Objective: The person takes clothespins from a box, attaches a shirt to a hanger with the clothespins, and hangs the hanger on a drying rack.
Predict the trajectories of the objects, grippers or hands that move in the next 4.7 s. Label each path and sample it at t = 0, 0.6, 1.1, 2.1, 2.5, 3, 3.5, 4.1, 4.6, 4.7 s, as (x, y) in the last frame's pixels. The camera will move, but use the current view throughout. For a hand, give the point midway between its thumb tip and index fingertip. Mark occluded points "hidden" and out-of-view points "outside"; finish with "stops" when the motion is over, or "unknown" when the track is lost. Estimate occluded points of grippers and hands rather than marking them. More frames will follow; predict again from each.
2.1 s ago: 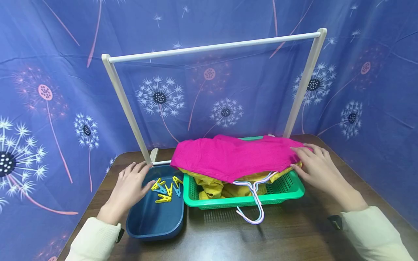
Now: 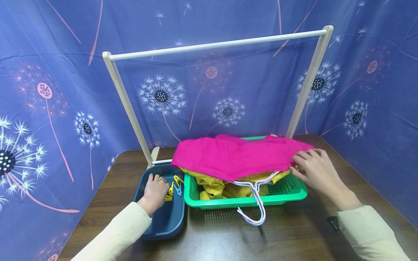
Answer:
pink T-shirt: (240, 155) (240, 154) (239, 152) (238, 147) stops
pink wire hanger: (255, 184) (257, 180) (257, 171) (256, 156) (256, 153) (256, 145) (255, 136) (254, 132) stops
yellow clothespin: (168, 198) (170, 197) (169, 196) (167, 195) (164, 190) (165, 179) (167, 166) (177, 154) (184, 143) (185, 142)
left hand: (166, 194) (167, 198) (166, 197) (165, 199) (163, 191) (163, 182) (167, 169) (176, 157) (183, 145) (185, 144)
right hand: (298, 166) (299, 162) (300, 158) (300, 150) (300, 149) (298, 144) (297, 140) (296, 138) stops

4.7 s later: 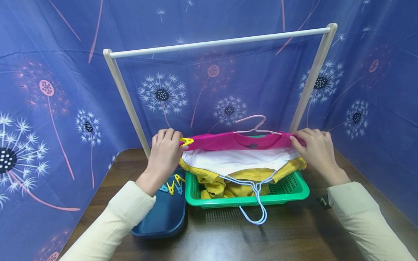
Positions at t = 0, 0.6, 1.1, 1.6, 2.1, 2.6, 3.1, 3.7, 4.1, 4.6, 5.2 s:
yellow clothespin: (187, 141) (195, 137) (200, 138) (202, 141) (202, 139) (201, 139) (199, 137) stops
left hand: (187, 144) (194, 139) (197, 135) (199, 137) (198, 136) (199, 135) (195, 138) (177, 146) (170, 153) (167, 166) (174, 178)
right hand: (299, 137) (298, 137) (298, 137) (297, 136) (298, 136) (309, 137) stops

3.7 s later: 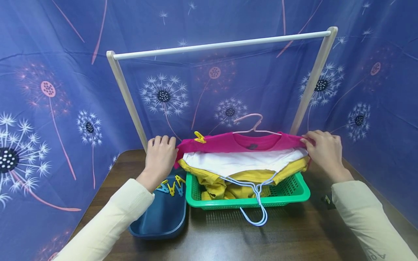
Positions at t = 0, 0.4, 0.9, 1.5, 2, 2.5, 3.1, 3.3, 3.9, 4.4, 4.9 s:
left hand: (178, 147) (171, 154) (168, 167) (174, 179) (177, 183) (176, 186) (178, 184) (178, 184) (177, 185) (174, 185) (170, 184)

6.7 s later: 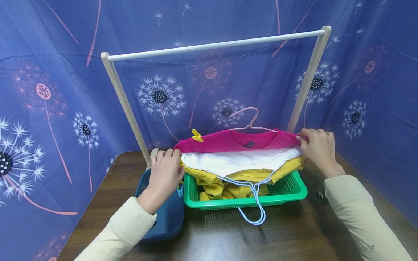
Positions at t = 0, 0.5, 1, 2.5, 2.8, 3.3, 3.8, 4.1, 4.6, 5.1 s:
yellow clothespin: (181, 165) (201, 162) (224, 159) (278, 140) (286, 133) hidden hidden hidden hidden hidden
left hand: (184, 164) (205, 163) (227, 159) (283, 139) (290, 131) (291, 127) (292, 128) (294, 127) (296, 128) (297, 128)

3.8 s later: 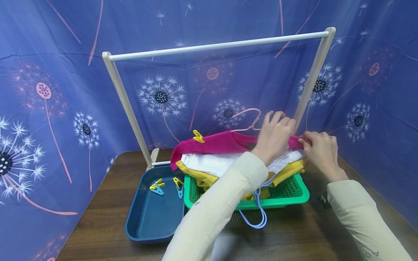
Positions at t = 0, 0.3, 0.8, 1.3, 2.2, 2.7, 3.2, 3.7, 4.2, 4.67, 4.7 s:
pink T-shirt: (238, 143) (238, 143) (237, 143) (238, 143) (238, 144) (237, 143) (232, 142) (253, 144) (239, 143) stops
left hand: (295, 130) (297, 129) (299, 130) (300, 131) (295, 131) (290, 135) (278, 144) (254, 144) (226, 137) (203, 135) (202, 135)

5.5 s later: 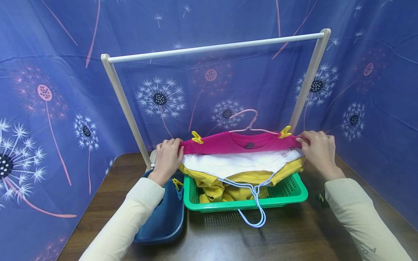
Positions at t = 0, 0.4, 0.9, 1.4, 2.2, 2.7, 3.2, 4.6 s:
pink T-shirt: (238, 144) (239, 143) (240, 137) (241, 128) (245, 121) stops
pink wire hanger: (250, 127) (250, 125) (251, 116) (253, 99) (258, 78) (259, 69) (260, 65) (253, 70)
yellow clothespin: (197, 138) (197, 136) (197, 128) (197, 113) (201, 93) (204, 85) (205, 80) (201, 87)
yellow clothespin: (285, 132) (285, 131) (287, 125) (290, 111) (295, 97) (298, 89) (298, 85) (292, 89)
left hand: (186, 145) (184, 144) (183, 137) (183, 123) (185, 103) (187, 95) (187, 91) (186, 104)
right hand: (305, 138) (305, 138) (308, 132) (312, 121) (318, 110) (322, 103) (322, 100) (322, 104)

